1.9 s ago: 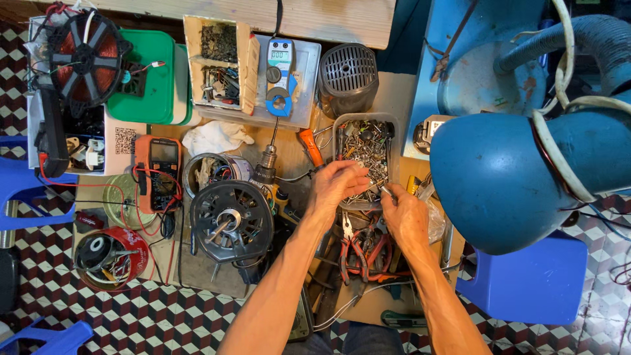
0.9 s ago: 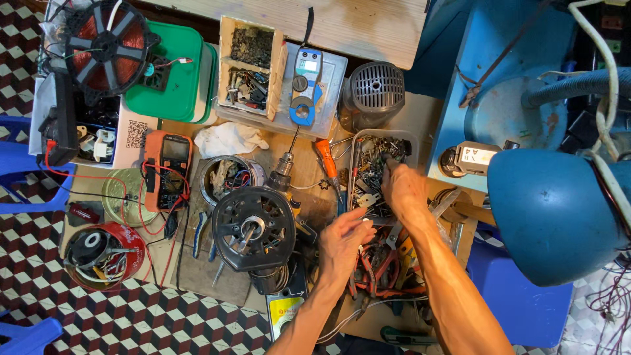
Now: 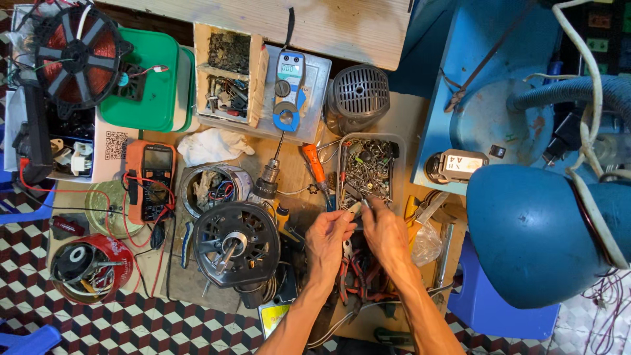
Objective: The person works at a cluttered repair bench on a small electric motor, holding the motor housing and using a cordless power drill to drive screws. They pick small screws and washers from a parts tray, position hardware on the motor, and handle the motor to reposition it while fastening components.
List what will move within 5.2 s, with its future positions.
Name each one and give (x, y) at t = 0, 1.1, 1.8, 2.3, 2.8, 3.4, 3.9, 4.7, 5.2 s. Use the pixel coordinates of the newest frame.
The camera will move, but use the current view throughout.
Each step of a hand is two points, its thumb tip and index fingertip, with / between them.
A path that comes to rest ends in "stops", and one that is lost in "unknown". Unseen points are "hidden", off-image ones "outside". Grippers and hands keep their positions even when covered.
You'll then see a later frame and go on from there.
small silver metal cylinder: (364, 202) hidden (389, 206) (371, 193) (374, 190) (371, 201) (374, 212) hidden hidden
right hand: (366, 206)/(370, 197) (370, 203)/(383, 192) (389, 211)/(396, 204) (367, 195)/(372, 190) (374, 194)/(379, 186) (373, 204)/(375, 195) (365, 215)/(375, 206) (372, 172)/(374, 172) (387, 193)/(381, 192)

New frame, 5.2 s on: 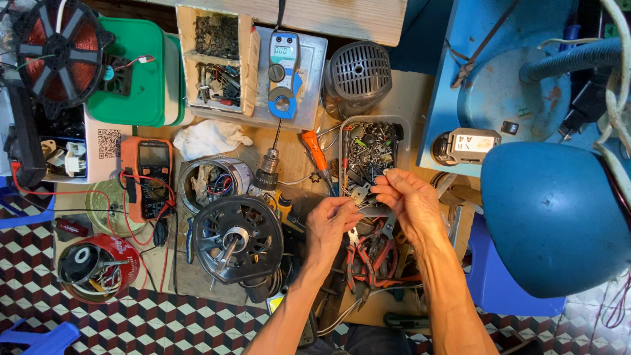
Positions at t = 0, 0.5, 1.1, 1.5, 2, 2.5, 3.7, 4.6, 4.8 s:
thin metal screw: (383, 176) (385, 190) (394, 271) (373, 324) hidden hidden hidden hidden hidden
left hand: (349, 203)/(351, 202) (355, 209)/(358, 199) (378, 265)/(381, 254) (366, 337)/(371, 317) (339, 324)/(340, 309) (202, 278)/(210, 271) (164, 213)/(171, 184) (148, 168)/(144, 162) (155, 168)/(152, 163)
right hand: (393, 175)/(386, 174) (402, 189)/(402, 185) (411, 269)/(402, 262) (383, 319)/(371, 316) (349, 300)/(339, 299) (222, 279)/(218, 277) (169, 287)/(183, 291) (203, 303)/(209, 303) (228, 305)/(232, 305)

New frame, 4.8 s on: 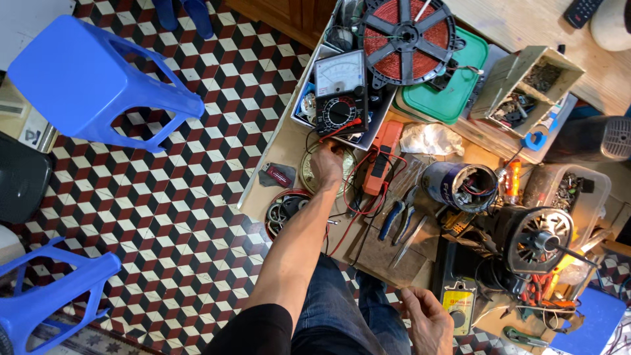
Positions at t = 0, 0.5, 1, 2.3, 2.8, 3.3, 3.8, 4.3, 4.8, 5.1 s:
thin metal screw: hidden hidden (365, 196) (506, 286) (532, 322) (520, 328) (429, 274) hidden hidden hidden
left hand: (339, 149)/(335, 144) (347, 154)/(346, 152) (355, 201)/(353, 193) (502, 307)/(517, 302) (530, 337)/(529, 317) (524, 348)/(524, 329) (423, 280)/(423, 270) (330, 223)/(335, 219) (276, 208)/(279, 195) (282, 215)/(297, 206)
right hand: (407, 291)/(401, 292) (400, 263)/(395, 265) (375, 201)/(370, 197) (510, 291)/(501, 271) (537, 327)/(530, 312) (527, 334)/(522, 319) (439, 279)/(428, 266) (393, 241)/(384, 236) (367, 237)/(364, 231) (348, 205)/(344, 201)

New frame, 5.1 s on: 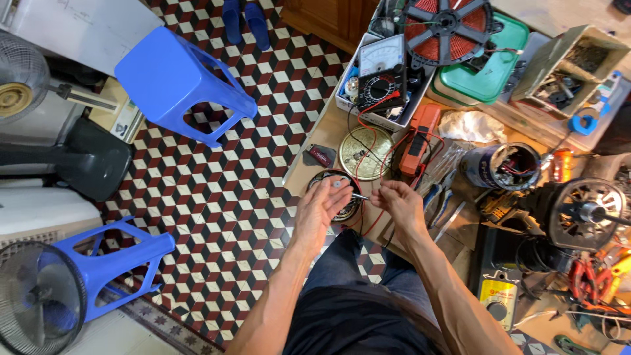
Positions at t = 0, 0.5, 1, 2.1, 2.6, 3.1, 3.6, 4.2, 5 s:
shiny flat washer: (337, 183) (349, 183) (350, 175) hidden hidden hidden hidden (626, 213) hidden
thin metal screw: hidden (365, 184) hidden hidden hidden hidden hidden outside (623, 241)
left hand: (324, 182)/(338, 178) (330, 180)/(350, 177) (333, 175)/(350, 171) (334, 190)/(336, 187) (423, 234)/(427, 236) (620, 306)/(619, 306) (627, 233)/outside (618, 203)/(621, 206) (595, 225)/(587, 211)
right hand: (386, 187)/(382, 185) (370, 180)/(368, 180) (373, 165)/(374, 164) (364, 164)/(368, 163) (421, 263)/(419, 253) outside outside outside outside/(627, 241)

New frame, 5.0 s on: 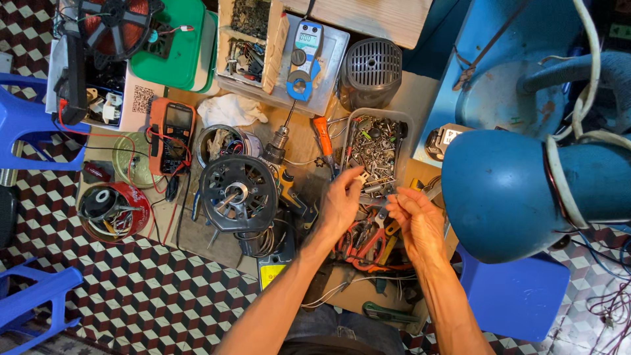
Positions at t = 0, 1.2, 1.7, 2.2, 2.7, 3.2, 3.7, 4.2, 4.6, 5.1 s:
thin metal screw: (393, 191) (389, 232) (396, 239) hidden hidden hidden hidden hidden hidden hidden
flat beige metal bracket: (362, 178) hidden hidden hidden (351, 208) (370, 251) hidden hidden hidden hidden
left hand: (360, 181)/(359, 168) (361, 170)/(370, 163) (363, 163)/(368, 162) (369, 160)/(361, 155) (362, 187)/(355, 196) (370, 235)/(367, 221) (368, 183)/(343, 169) (351, 162)/(347, 142) (384, 148)/(384, 139) (385, 149)/(384, 148)
right hand: (402, 198)/(399, 191) (398, 239)/(394, 231) (404, 243)/(401, 235) (406, 245)/(403, 237) (403, 241)/(399, 231) (400, 230)/(397, 222) (400, 228)/(397, 220) (400, 212)/(396, 204) (406, 219)/(401, 212) (410, 224)/(406, 216)

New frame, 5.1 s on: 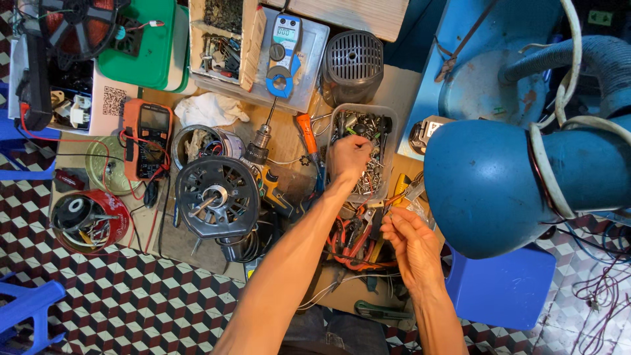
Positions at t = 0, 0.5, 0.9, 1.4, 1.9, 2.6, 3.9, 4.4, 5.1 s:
shiny flat washer: (351, 167) (347, 164) (340, 182) (349, 181) (352, 182) (360, 187) (377, 200) (376, 203) (375, 211)
thin metal screw: hidden (375, 172) (362, 171) hidden hidden hidden (382, 201) (379, 205) (381, 212)
left hand: (370, 144)/(369, 143) (340, 167)/(340, 158) (335, 184)/(337, 179) (342, 184)/(347, 177) (343, 185)/(350, 179) (352, 192)/(359, 184) (370, 203)/(376, 196) (367, 206)/(376, 199) (363, 214)/(369, 208)
right hand: (397, 219)/(393, 211) (382, 175)/(380, 170) (375, 173)/(369, 167) (397, 181)/(386, 179) (396, 190)/(383, 179) (393, 192)/(388, 191) (389, 196)/(385, 199) (384, 206)/(382, 204) (420, 221)/(412, 214)

